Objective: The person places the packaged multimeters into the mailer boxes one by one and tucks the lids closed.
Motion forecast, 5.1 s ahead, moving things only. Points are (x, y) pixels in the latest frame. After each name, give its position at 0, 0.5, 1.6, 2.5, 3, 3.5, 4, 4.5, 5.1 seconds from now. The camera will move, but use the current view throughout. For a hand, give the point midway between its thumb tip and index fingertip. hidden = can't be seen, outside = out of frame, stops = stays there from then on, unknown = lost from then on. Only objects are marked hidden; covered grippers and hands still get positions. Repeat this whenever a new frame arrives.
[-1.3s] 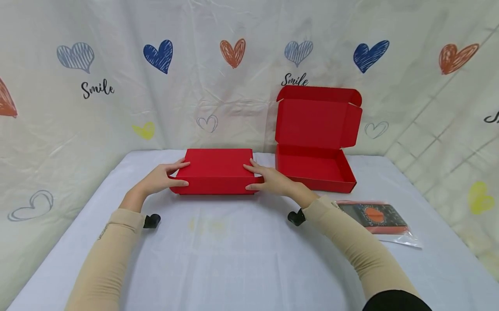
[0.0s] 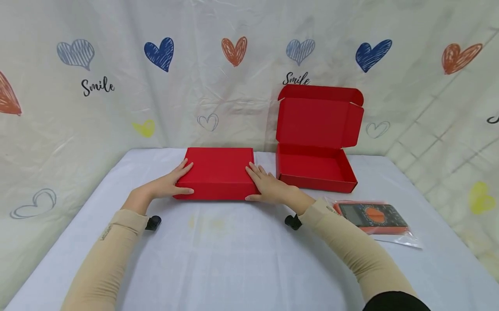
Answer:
left hand: (199, 176) (199, 177) (198, 173) (187, 177) (183, 186) (180, 178) stops

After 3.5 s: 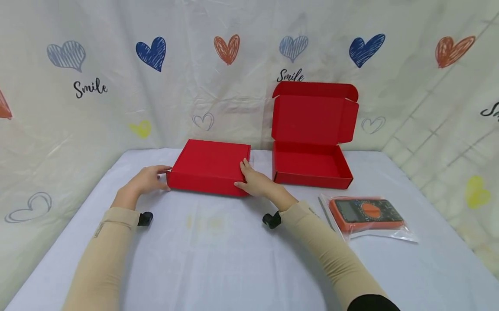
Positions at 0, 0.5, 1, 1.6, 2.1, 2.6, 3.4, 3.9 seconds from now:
left hand: (176, 178) (172, 176) (174, 177) (173, 177) (175, 172) (187, 161) (189, 170) (190, 177)

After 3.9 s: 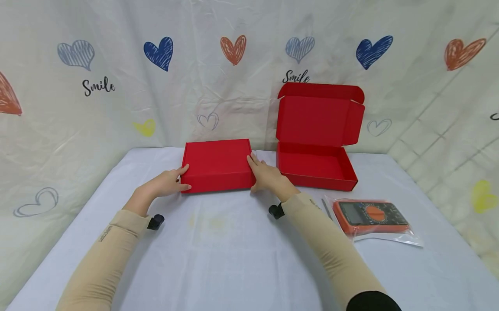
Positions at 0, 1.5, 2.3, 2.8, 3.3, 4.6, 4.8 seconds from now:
left hand: (194, 177) (201, 169) (201, 169) unknown
right hand: (255, 174) (264, 182) (262, 182) (262, 182) (262, 182) (247, 171) (247, 172)

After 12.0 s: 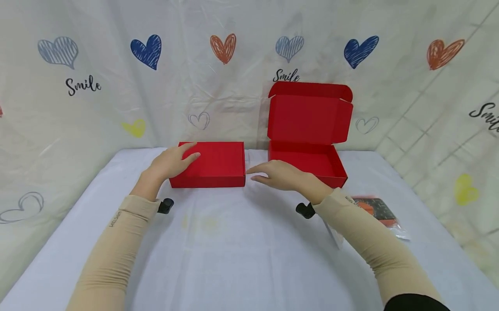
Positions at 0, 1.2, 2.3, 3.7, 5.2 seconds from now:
orange multimeter in clear plastic bag: (365, 213) (365, 213) (365, 213) (361, 214) (363, 201)
left hand: (203, 150) (252, 137) (284, 157) (286, 164) (285, 164)
right hand: (257, 178) (310, 176) (352, 202) (352, 214) (358, 202)

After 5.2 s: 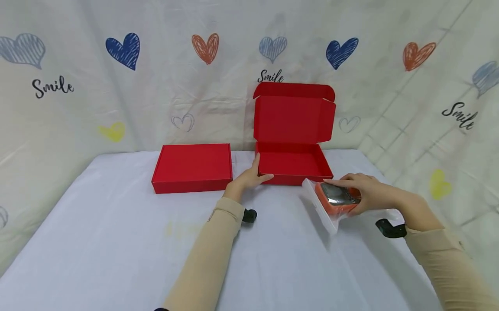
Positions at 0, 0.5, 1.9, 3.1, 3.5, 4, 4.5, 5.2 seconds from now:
orange multimeter in clear plastic bag: (349, 199) (342, 183) (302, 154) (289, 147) (290, 148) (289, 153) (287, 156) (283, 159)
right hand: (344, 200) (341, 184) (302, 153) (289, 146) (290, 148) (288, 151) (287, 155) (284, 159)

